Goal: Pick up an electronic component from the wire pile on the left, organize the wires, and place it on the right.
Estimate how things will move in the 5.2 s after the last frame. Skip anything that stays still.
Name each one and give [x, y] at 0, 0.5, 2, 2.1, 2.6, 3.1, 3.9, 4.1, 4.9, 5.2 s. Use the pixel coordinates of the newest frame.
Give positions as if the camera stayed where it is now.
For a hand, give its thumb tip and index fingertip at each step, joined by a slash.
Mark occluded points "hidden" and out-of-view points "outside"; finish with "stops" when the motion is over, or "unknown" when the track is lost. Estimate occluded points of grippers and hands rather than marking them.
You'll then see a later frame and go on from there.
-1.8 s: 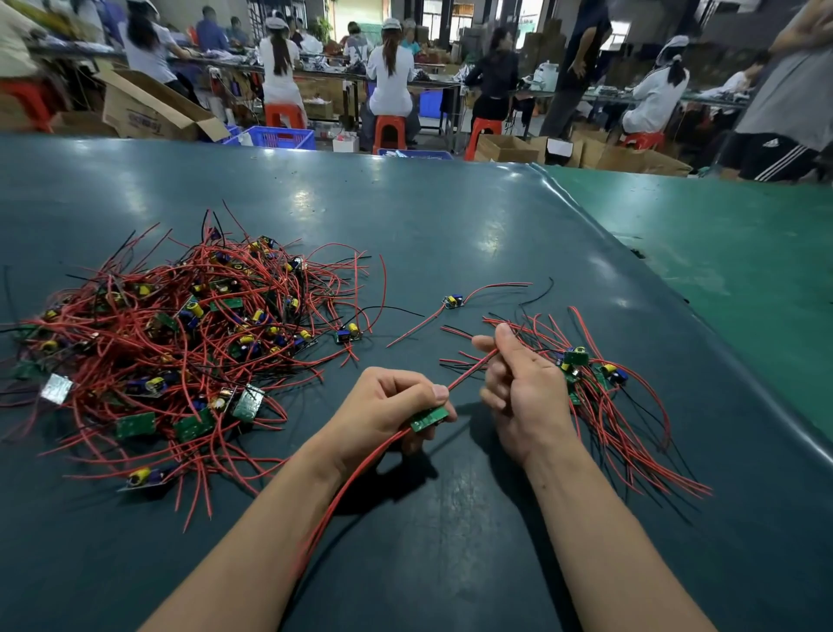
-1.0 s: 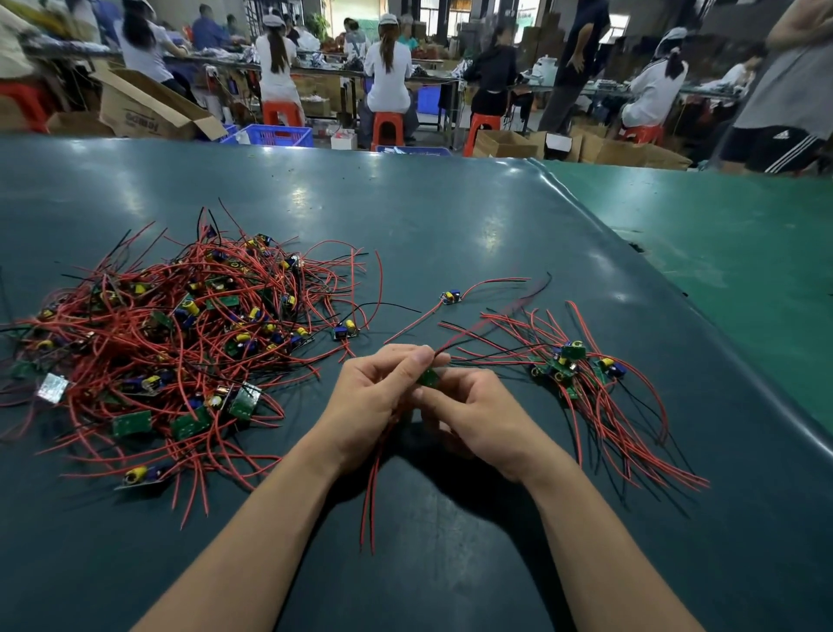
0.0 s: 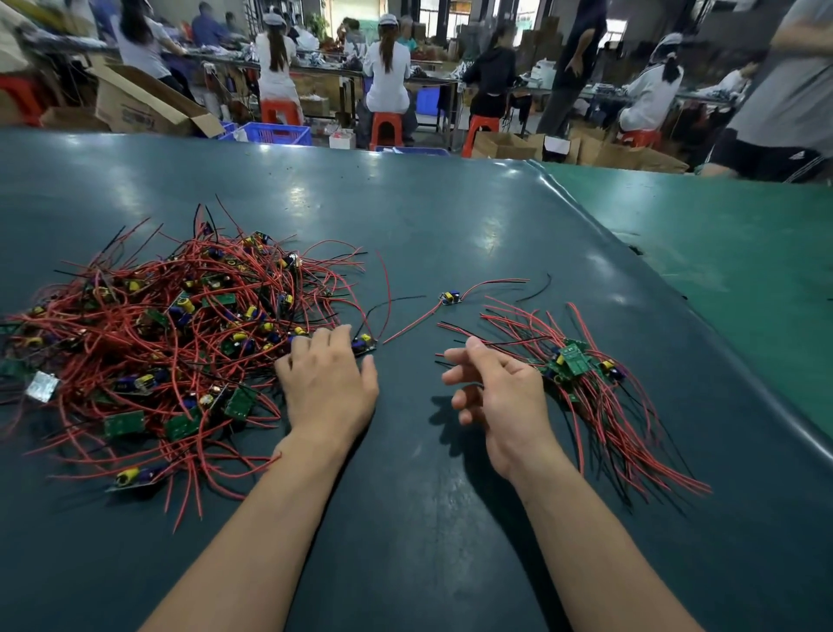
small green circuit board with red and black wires: [363, 344] [370, 308] [425, 355] [425, 352] [422, 351] [427, 359] [428, 362] [438, 374] [429, 359] [427, 354]
left hand: [368, 349]/[344, 320] [360, 319]/[356, 311] [414, 350]/[405, 351] [408, 347]/[395, 348] [432, 368]/[415, 350] [434, 375]/[420, 358] [434, 376]/[421, 362] [442, 389]/[432, 371] [433, 373]/[423, 357] [434, 371]/[424, 355]
right hand: [466, 340]/[443, 360] [449, 349]/[435, 363] [458, 350]/[462, 348] [464, 348]/[465, 348] [432, 348]/[428, 348] [490, 327]/[475, 344] [530, 331]/[517, 323] [537, 320]/[505, 334] [448, 343]/[438, 345] [513, 320]/[498, 326]

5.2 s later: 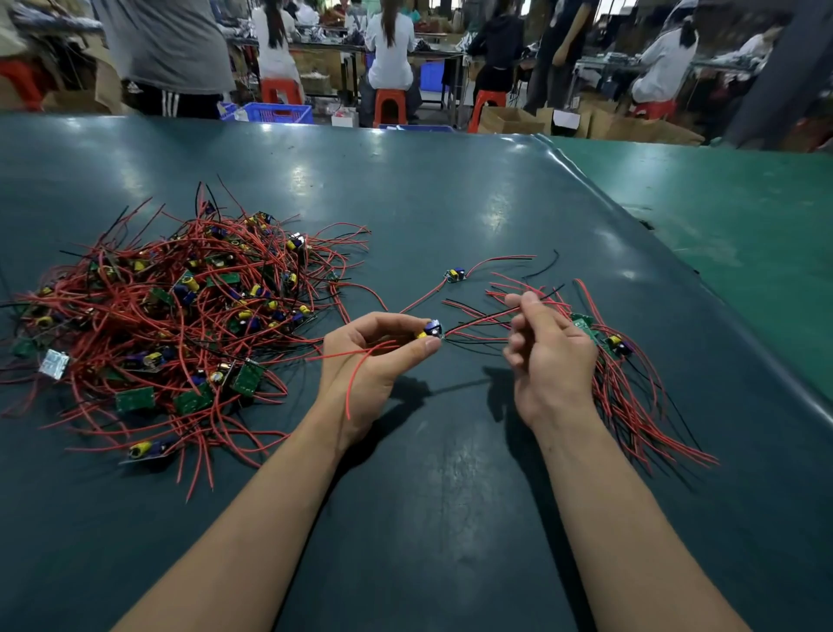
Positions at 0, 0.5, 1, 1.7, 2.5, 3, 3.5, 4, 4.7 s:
small green circuit board with red and black wires: [431, 330] [424, 325] [369, 312] [450, 379] [437, 400] [435, 394] [436, 356] [542, 325] [545, 326]
left hand: [438, 347]/[428, 331] [434, 335]/[418, 317] [365, 285]/[393, 292] [460, 346]/[477, 369] [460, 378]/[453, 403] [455, 362]/[457, 389] [413, 313]/[435, 308] [344, 331]/[321, 305] [331, 329]/[319, 335]
right hand: [518, 295]/[503, 301] [537, 296]/[514, 303] [479, 302]/[470, 339] [467, 304]/[449, 334] [504, 304]/[490, 325] [503, 295]/[499, 291] [416, 361]/[431, 381] [541, 319]/[521, 325] [496, 308]/[483, 325]

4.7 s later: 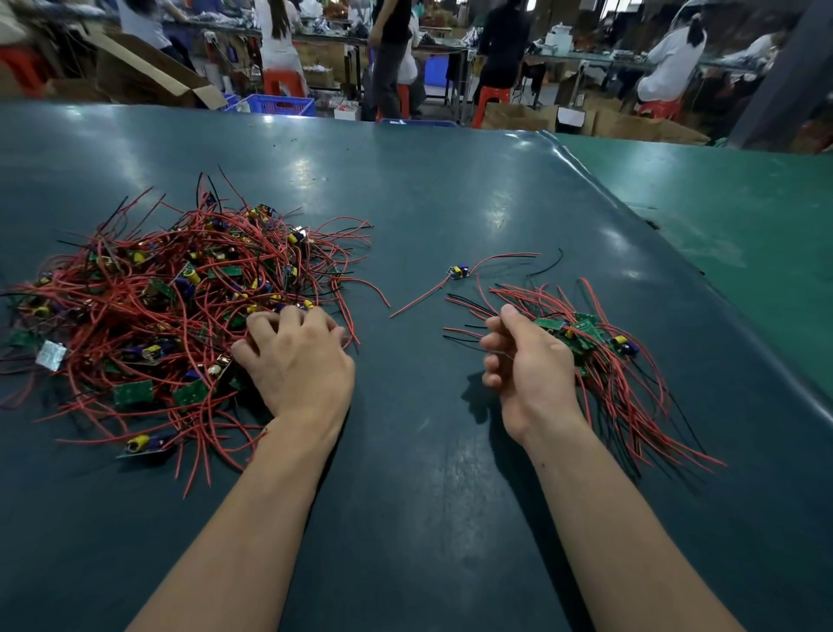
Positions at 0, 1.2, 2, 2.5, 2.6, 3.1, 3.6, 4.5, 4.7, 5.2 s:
small green circuit board with red and black wires: [305, 308] [321, 309] [466, 327] [446, 326] [431, 336] [437, 328] [433, 325] [428, 323] [420, 316] [399, 328]
left hand: [332, 324]/[320, 330] [324, 296]/[308, 305] [431, 330]/[408, 353] [448, 370]/[455, 327] unknown
right hand: [500, 306]/[487, 323] [436, 323]/[427, 342] [461, 301]/[474, 305] [452, 311]/[453, 309] [437, 320]/[434, 314] [462, 307]/[449, 310] [468, 302]/[462, 315] [556, 301]/[544, 290] [545, 305]/[539, 295] [476, 300]/[456, 321]

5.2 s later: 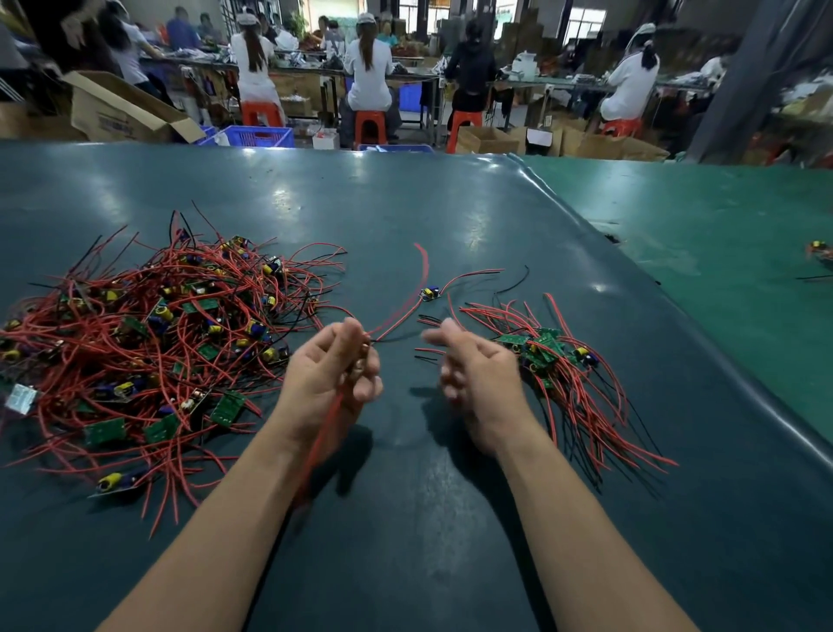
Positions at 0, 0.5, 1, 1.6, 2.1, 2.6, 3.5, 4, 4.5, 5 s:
small green circuit board with red and black wires: [361, 354] [398, 377] [409, 378] [414, 399] [403, 403] [406, 367] [549, 349] stops
small green circuit board with red and black wires: [254, 330] [254, 330] [254, 330] [254, 330] [254, 330] [254, 330] [257, 338] [254, 329] [252, 319] [408, 338]
left hand: [360, 320]/[363, 339] [403, 346]/[404, 369] [409, 359]/[417, 362] [424, 382]/[426, 396] [419, 390]/[413, 399] [395, 352]/[417, 353] [282, 358]/[246, 337] [268, 342]/[261, 336] [260, 319]/[241, 302] [377, 350]/[396, 340]
right hand: [439, 322]/[422, 343] [405, 347]/[395, 352] [408, 347]/[400, 360] [475, 319]/[470, 329] [494, 320]/[492, 313] [384, 375]/[386, 392] [479, 330]/[455, 344] [457, 335]/[439, 352] [454, 335]/[436, 354] [423, 330]/[390, 349]

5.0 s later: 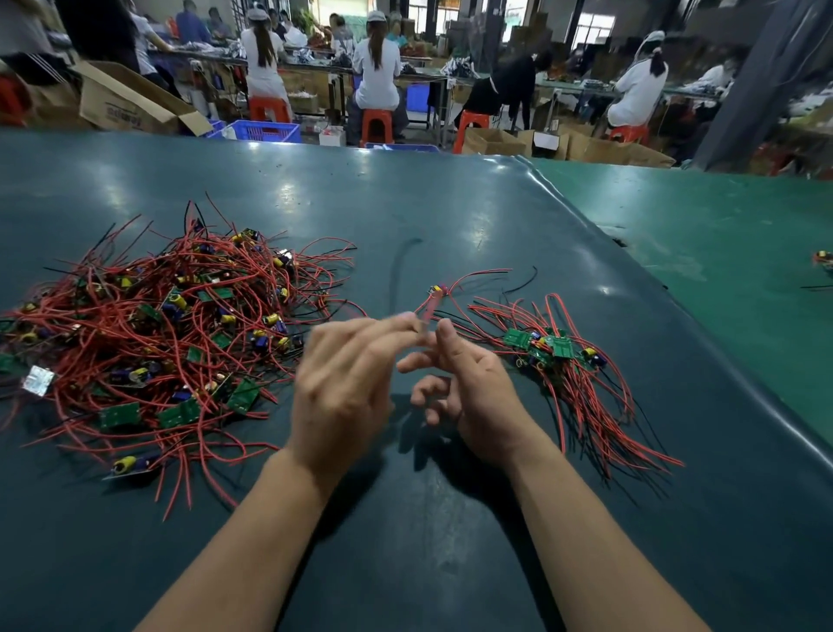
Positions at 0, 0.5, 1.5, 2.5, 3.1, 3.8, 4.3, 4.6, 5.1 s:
small green circuit board with red and black wires: [424, 331] [431, 346] [427, 355] [417, 350] [421, 358] [413, 351] [383, 328] [403, 363] [408, 370]
left hand: [392, 342]/[412, 332] [414, 349]/[398, 350] [420, 359]/[418, 352] [418, 362]/[410, 353] [420, 369]/[413, 358] [412, 361]/[408, 354] [401, 333]/[383, 317] [434, 369]/[422, 335] [439, 375]/[423, 356]
right hand: [438, 323]/[404, 342] [440, 334]/[438, 327] [440, 336]/[443, 338] [454, 326]/[455, 321] [488, 320]/[486, 304] [530, 320]/[525, 311] [427, 332]/[421, 326] [432, 330]/[417, 327] [464, 328]/[445, 332]

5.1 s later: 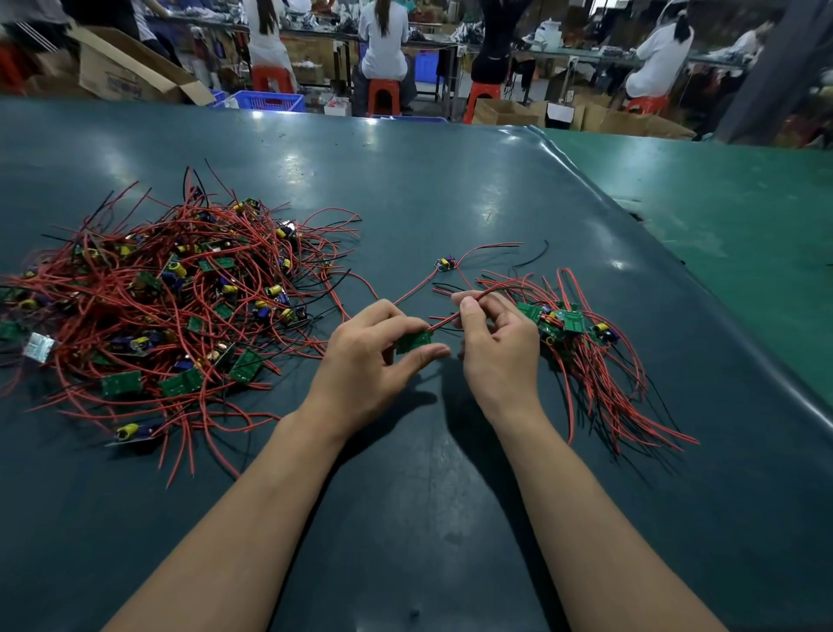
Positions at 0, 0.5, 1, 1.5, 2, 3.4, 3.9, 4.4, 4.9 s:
small green circuit board with red and black wires: [413, 341] [423, 356] [418, 359] [417, 348] [408, 340] [559, 309] [556, 322] stops
small green circuit board with red and black wires: [293, 314] [293, 314] [293, 314] [293, 314] [293, 314] hidden [301, 314] [306, 289] [424, 306]
left hand: [445, 347]/[428, 328] [454, 367]/[439, 348] [454, 368]/[436, 353] [452, 355]/[434, 340] [442, 349]/[424, 330] [317, 308]/[286, 283] [303, 322]/[281, 309] [299, 299]/[285, 274] [408, 318]/[409, 303]
right hand: [471, 300]/[452, 304] [495, 289]/[476, 300] [507, 287]/[486, 296] [546, 279]/[513, 287] [478, 291]/[466, 301] [552, 308]/[551, 313] [522, 294]/[505, 319] [457, 298]/[452, 333] [415, 321]/[414, 293]

